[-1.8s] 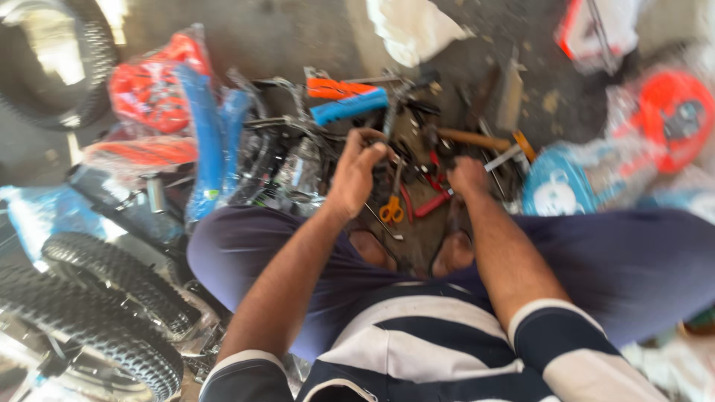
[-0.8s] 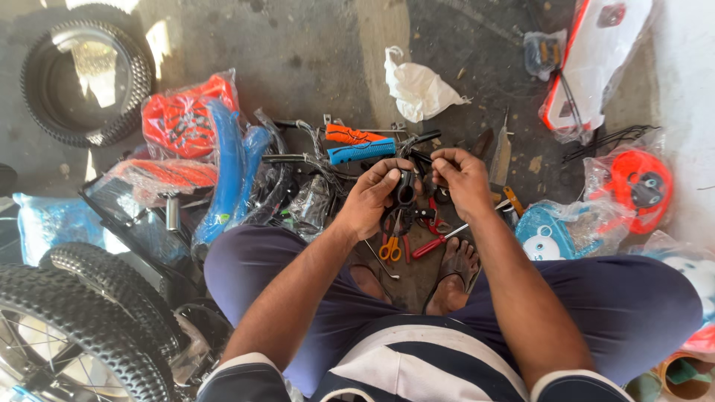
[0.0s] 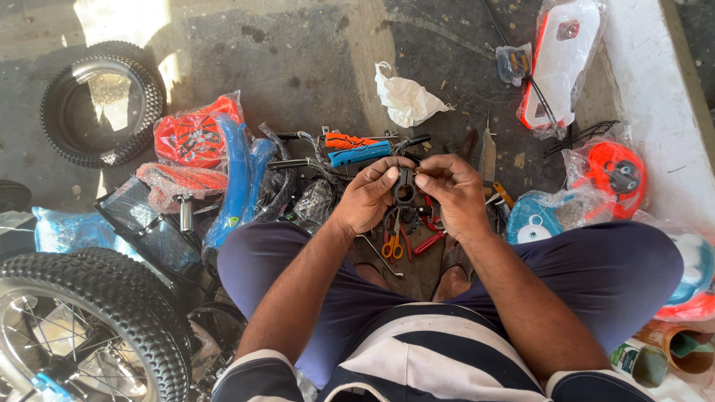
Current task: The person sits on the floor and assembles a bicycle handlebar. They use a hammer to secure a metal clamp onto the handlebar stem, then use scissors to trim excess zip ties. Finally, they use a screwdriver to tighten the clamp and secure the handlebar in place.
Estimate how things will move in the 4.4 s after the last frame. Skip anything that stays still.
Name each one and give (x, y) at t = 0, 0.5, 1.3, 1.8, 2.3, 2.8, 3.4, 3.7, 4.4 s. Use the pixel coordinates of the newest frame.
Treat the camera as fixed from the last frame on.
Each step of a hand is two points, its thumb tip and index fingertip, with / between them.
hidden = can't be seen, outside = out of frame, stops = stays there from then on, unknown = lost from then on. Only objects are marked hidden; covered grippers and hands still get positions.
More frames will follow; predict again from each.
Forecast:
black plastic clamp: (404, 188) (407, 193) (412, 180) (395, 199) (392, 188) (385, 183) (359, 155) (362, 158) (365, 155)
left hand: (393, 169)/(409, 164) (397, 173)/(415, 169) (412, 179)/(410, 175) (405, 202)/(397, 190) (403, 188)/(395, 179) (397, 180)/(390, 176) (373, 146)/(366, 144) (376, 149)/(370, 149) (381, 148)/(374, 148)
right hand: (420, 180)/(424, 168) (424, 182)/(421, 177) (437, 185)/(433, 180) (462, 158)/(462, 156) (464, 197)/(464, 194) (466, 197)/(469, 189) (432, 218)/(429, 212) (435, 208)/(430, 200) (391, 203)/(393, 198)

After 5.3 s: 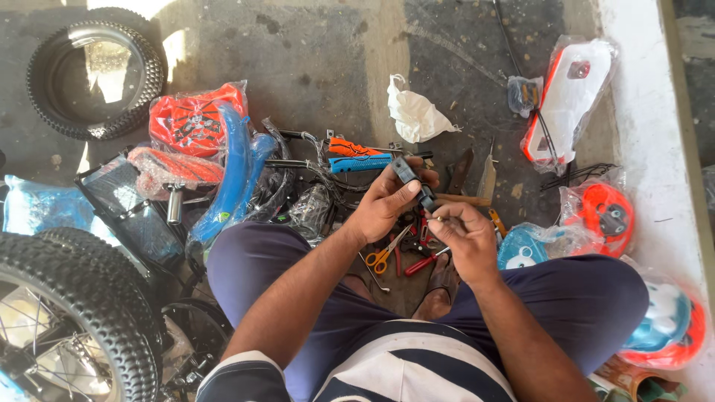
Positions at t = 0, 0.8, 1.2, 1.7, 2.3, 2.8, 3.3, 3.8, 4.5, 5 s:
black plastic clamp: (412, 183) (427, 199) (440, 206) (448, 214) (445, 214) (439, 213) (439, 208) (442, 213) (443, 214) (417, 194)
small metal bolt: (436, 217) (457, 227) hidden hidden hidden hidden (459, 212) (451, 208) (448, 204) (443, 203)
left hand: (414, 184)/(421, 161) (431, 210)/(439, 187) (432, 222)/(441, 188) (435, 222)/(445, 205) (428, 219)/(439, 201) (432, 226)/(432, 200) (439, 216)/(443, 202) (445, 226)/(443, 199) (441, 232)/(443, 195) (429, 203)/(420, 175)
right hand: (434, 224)/(436, 216) (459, 234)/(456, 223) (452, 220)/(455, 202) (453, 226)/(454, 205) (451, 226)/(450, 213) (447, 226)/(448, 215) (468, 214)/(467, 200) (454, 211)/(458, 202) (449, 213)/(456, 209) (447, 207)/(448, 206)

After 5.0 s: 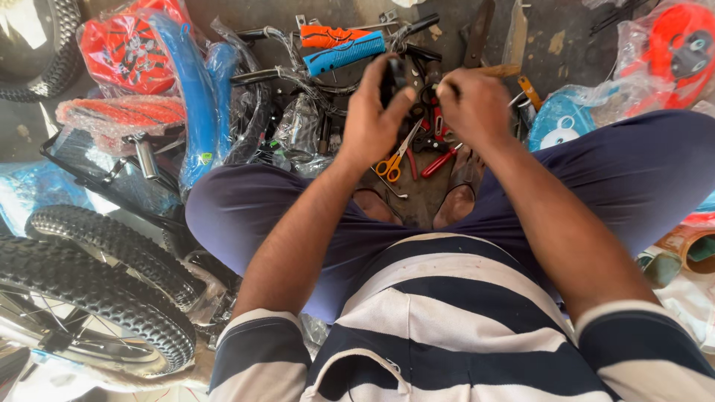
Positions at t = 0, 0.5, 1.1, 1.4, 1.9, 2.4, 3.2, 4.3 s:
black plastic clamp: (393, 83) (377, 76) (376, 80) (366, 76) (387, 83) (388, 93) (400, 119) (375, 95)
orange-handled scissors: (397, 156) (397, 156) (411, 145) (411, 102) (432, 102) (435, 95) (450, 84) (435, 128)
left hand: (410, 92)/(393, 54) (391, 84)/(379, 64) (392, 82)/(379, 62) (390, 70)/(380, 68) (413, 75)/(413, 76) (420, 101)/(415, 89) (423, 134)/(424, 115) (398, 94)/(387, 80)
right hand: (441, 90)/(444, 89) (447, 123)/(449, 120) (395, 176)/(388, 166) (409, 116)/(422, 73) (432, 127)/(449, 119) (430, 132)/(435, 111) (477, 111)/(470, 100) (446, 148)/(451, 129)

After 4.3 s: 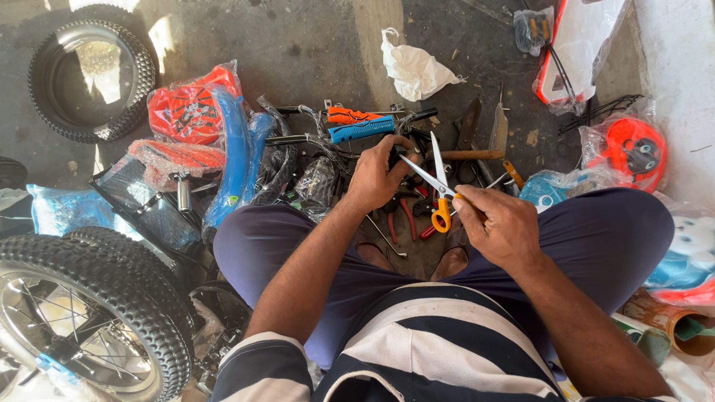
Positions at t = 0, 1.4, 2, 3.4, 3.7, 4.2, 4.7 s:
black plastic clamp: (397, 157) (351, 197) (353, 220) (369, 218) stops
orange-handled scissors: (444, 191) (406, 221) (377, 232) (376, 212) (385, 217) (392, 214) (405, 216)
left hand: (416, 158)/(408, 147) (372, 193)/(365, 184) (372, 216)/(367, 210) (382, 217)/(372, 213) stops
right hand: (455, 202)/(459, 188) (430, 226)/(426, 220) (431, 239)/(420, 219) (425, 249)/(405, 225) (415, 240)/(407, 226) (426, 244)/(421, 223) (421, 246)/(425, 233)

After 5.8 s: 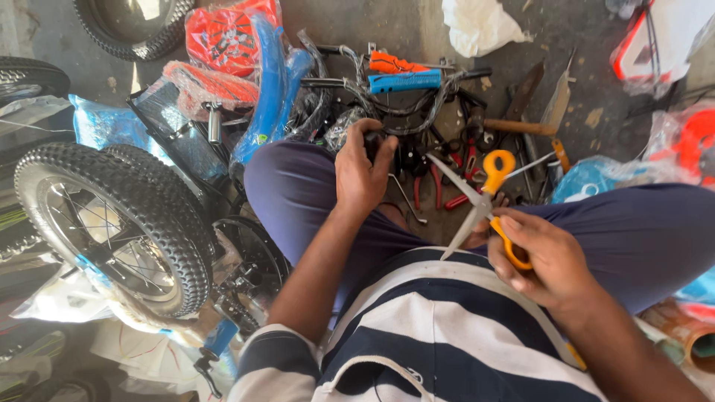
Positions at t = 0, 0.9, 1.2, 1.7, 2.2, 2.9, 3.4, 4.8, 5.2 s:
black plastic clamp: (374, 145) (403, 160) (411, 162) (416, 163) (413, 175) (416, 181) (415, 182) (396, 165) (404, 162)
orange-handled scissors: (483, 204) (468, 197) (447, 191) (467, 196) (471, 196) (480, 208) (476, 221) (481, 200) (512, 188)
left hand: (393, 142)/(377, 126) (430, 176)/(417, 139) (420, 186)/(421, 151) (426, 174)/(422, 142) (420, 189)/(429, 164) (421, 193)/(431, 167) (418, 194)/(430, 172) (379, 144)/(406, 130) (403, 149)/(421, 140)
right hand: (509, 216)/(480, 228) (480, 220)/(479, 194) (478, 215)/(471, 186) (480, 205)/(467, 204) (499, 211)/(505, 193) (494, 224)/(488, 215) (505, 218)/(490, 218) (484, 225)/(480, 209) (518, 210)/(510, 201)

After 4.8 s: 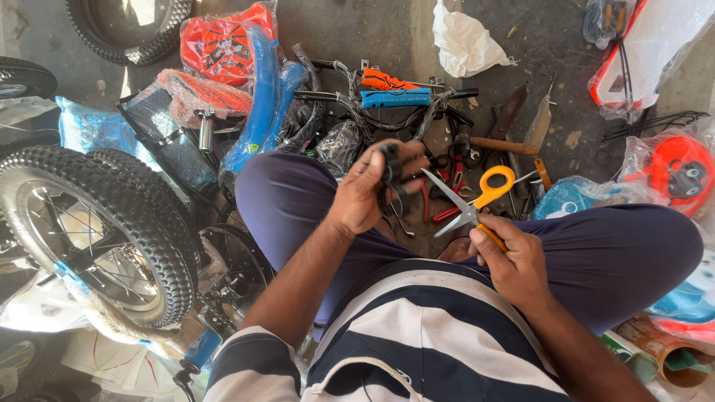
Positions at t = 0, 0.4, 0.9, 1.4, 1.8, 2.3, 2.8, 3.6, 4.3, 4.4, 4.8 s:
black plastic clamp: (391, 173) (397, 172) (400, 181) (415, 192) (416, 189) (413, 183) (413, 183) (408, 181) (370, 157) (380, 164) (393, 159)
orange-handled scissors: (470, 210) (498, 200) (483, 204) (474, 208) (463, 204) (470, 205) (466, 213) (472, 218) (475, 218) (475, 218) (481, 212)
left hand: (376, 152)/(401, 141) (397, 159)/(414, 152) (414, 180)/(416, 153) (422, 194)/(423, 161) (430, 206)/(432, 164) (432, 202)/(426, 157) (430, 205)/(426, 160) (425, 201)/(421, 159) (388, 155)/(382, 145) (401, 168)/(389, 153) (397, 165)/(402, 150)
right hand: (474, 233)/(469, 219) (504, 221)/(496, 213) (490, 227)/(484, 215) (483, 232)/(482, 214) (482, 228)/(483, 208) (474, 233)/(485, 202) (488, 226)/(490, 215) (494, 225)/(475, 235) (484, 237)/(475, 226) (484, 234)/(476, 223) (491, 229)/(488, 215)

